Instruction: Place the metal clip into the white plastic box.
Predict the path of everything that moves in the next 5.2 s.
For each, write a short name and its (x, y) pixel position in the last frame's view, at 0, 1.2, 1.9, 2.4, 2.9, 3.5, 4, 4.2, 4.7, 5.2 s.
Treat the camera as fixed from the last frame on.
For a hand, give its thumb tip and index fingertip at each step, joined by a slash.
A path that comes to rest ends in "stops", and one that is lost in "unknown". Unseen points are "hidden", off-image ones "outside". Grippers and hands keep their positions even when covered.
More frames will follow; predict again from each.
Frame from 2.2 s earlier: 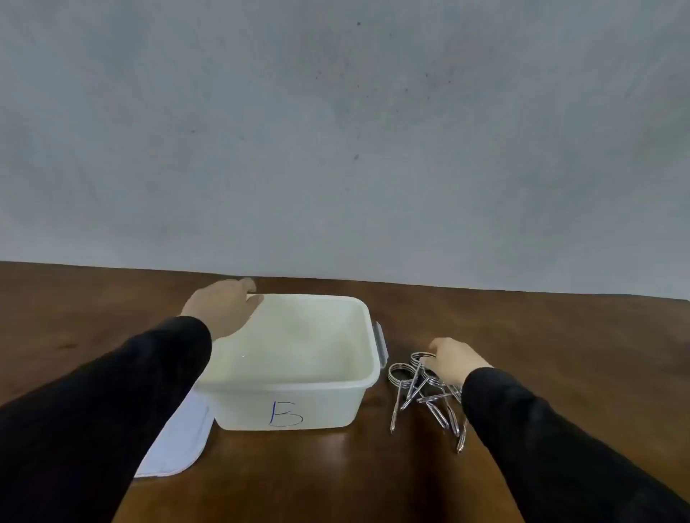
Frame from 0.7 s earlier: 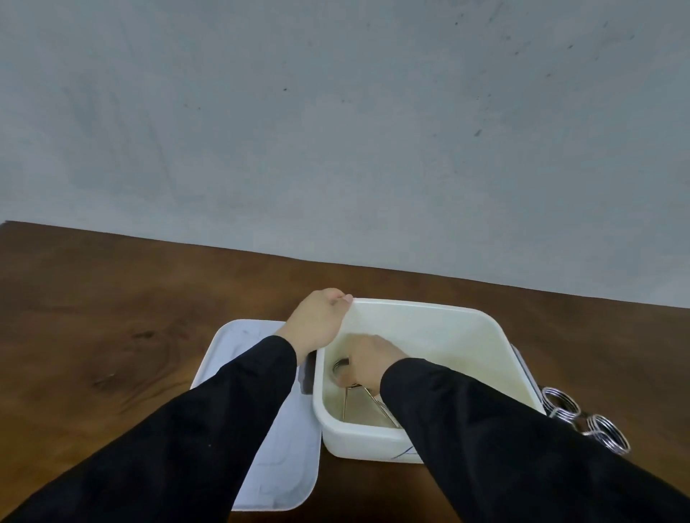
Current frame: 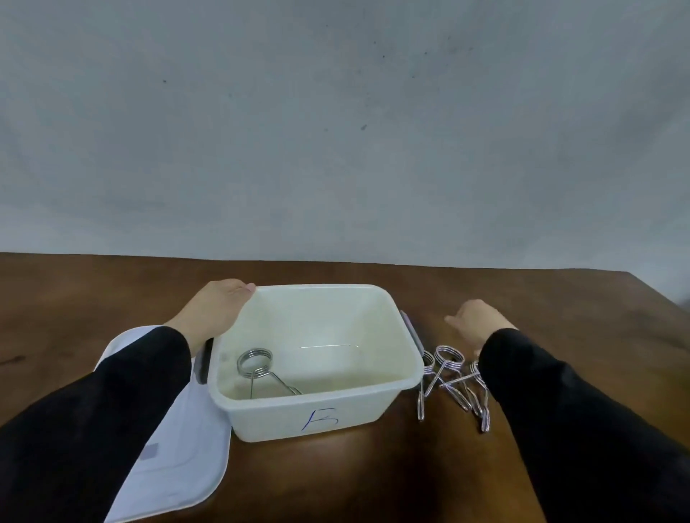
metal spring clip: (477, 385) (481, 317) (257, 363) stops
metal spring clip: (446, 370) (446, 370) (446, 370) (446, 370) (445, 369) (443, 368) (440, 370) (445, 374) (463, 282) (325, 317)
left hand: (252, 283)/(255, 295) (252, 282)/(255, 295) (243, 285)/(237, 308) (242, 283)/(246, 305) (245, 284)/(240, 306) (248, 283)/(247, 302) (248, 283)/(253, 298) (249, 283)/(254, 297) (248, 282)/(255, 293) (247, 283)/(250, 303)
right hand: (447, 316)/(459, 325) (471, 301)/(486, 316) (248, 356)/(253, 349) (245, 363)/(250, 351) (280, 281)/(290, 299) (438, 356)/(453, 364) (435, 355)/(447, 364) (452, 356)/(458, 363) (464, 268)/(472, 287) (335, 302)/(341, 309)

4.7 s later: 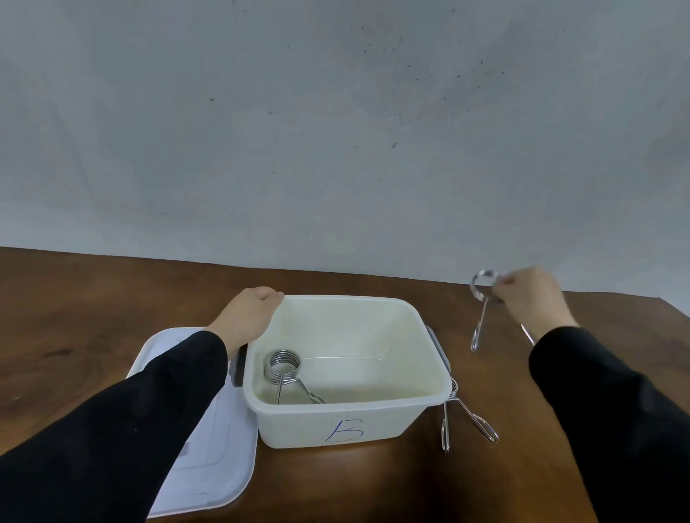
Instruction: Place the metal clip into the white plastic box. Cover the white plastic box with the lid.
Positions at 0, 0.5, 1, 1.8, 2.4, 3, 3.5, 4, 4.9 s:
metal spring clip: (492, 300) (352, 328) (364, 367) (367, 374) stops
metal spring clip: (453, 400) (453, 400) (453, 400) (453, 400) (474, 358) (371, 353) (365, 368) stops
left hand: (279, 290)/(284, 301) (279, 291)/(279, 311) (277, 291)/(269, 315) (280, 291)/(277, 312) (280, 291)/(283, 305) (278, 292)/(280, 309) (276, 292)/(275, 313) (272, 283)/(273, 304) (245, 503)/(237, 506)
right hand: (492, 286)/(500, 305) (362, 313)/(368, 321) (375, 347)/(375, 349) (447, 359)/(457, 365) (464, 347)/(479, 366) (365, 348)/(379, 347) (352, 369)/(369, 361) (349, 313)/(374, 329) (296, 499)/(303, 510)

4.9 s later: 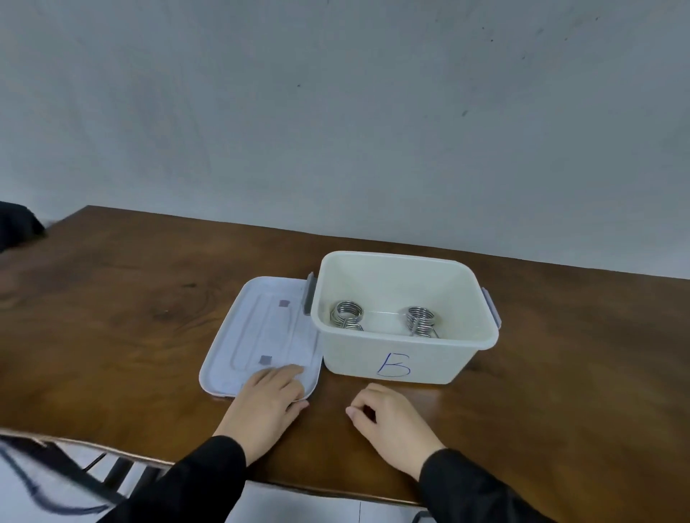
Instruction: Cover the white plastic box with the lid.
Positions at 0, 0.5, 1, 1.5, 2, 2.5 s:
pale plastic lid with gray handle: (266, 334) (267, 237) (412, 237) (399, 297) stops
left hand: (310, 399)/(304, 404) (215, 285)/(233, 274) (344, 166)/(339, 178) (340, 256)/(333, 275) (353, 287)/(343, 290) (333, 277)/(322, 265)
right hand: (348, 405)/(353, 417) (377, 342)/(368, 329) (503, 244)/(499, 233) (474, 296)/(501, 314) (472, 295)/(472, 306) (473, 300)/(481, 278)

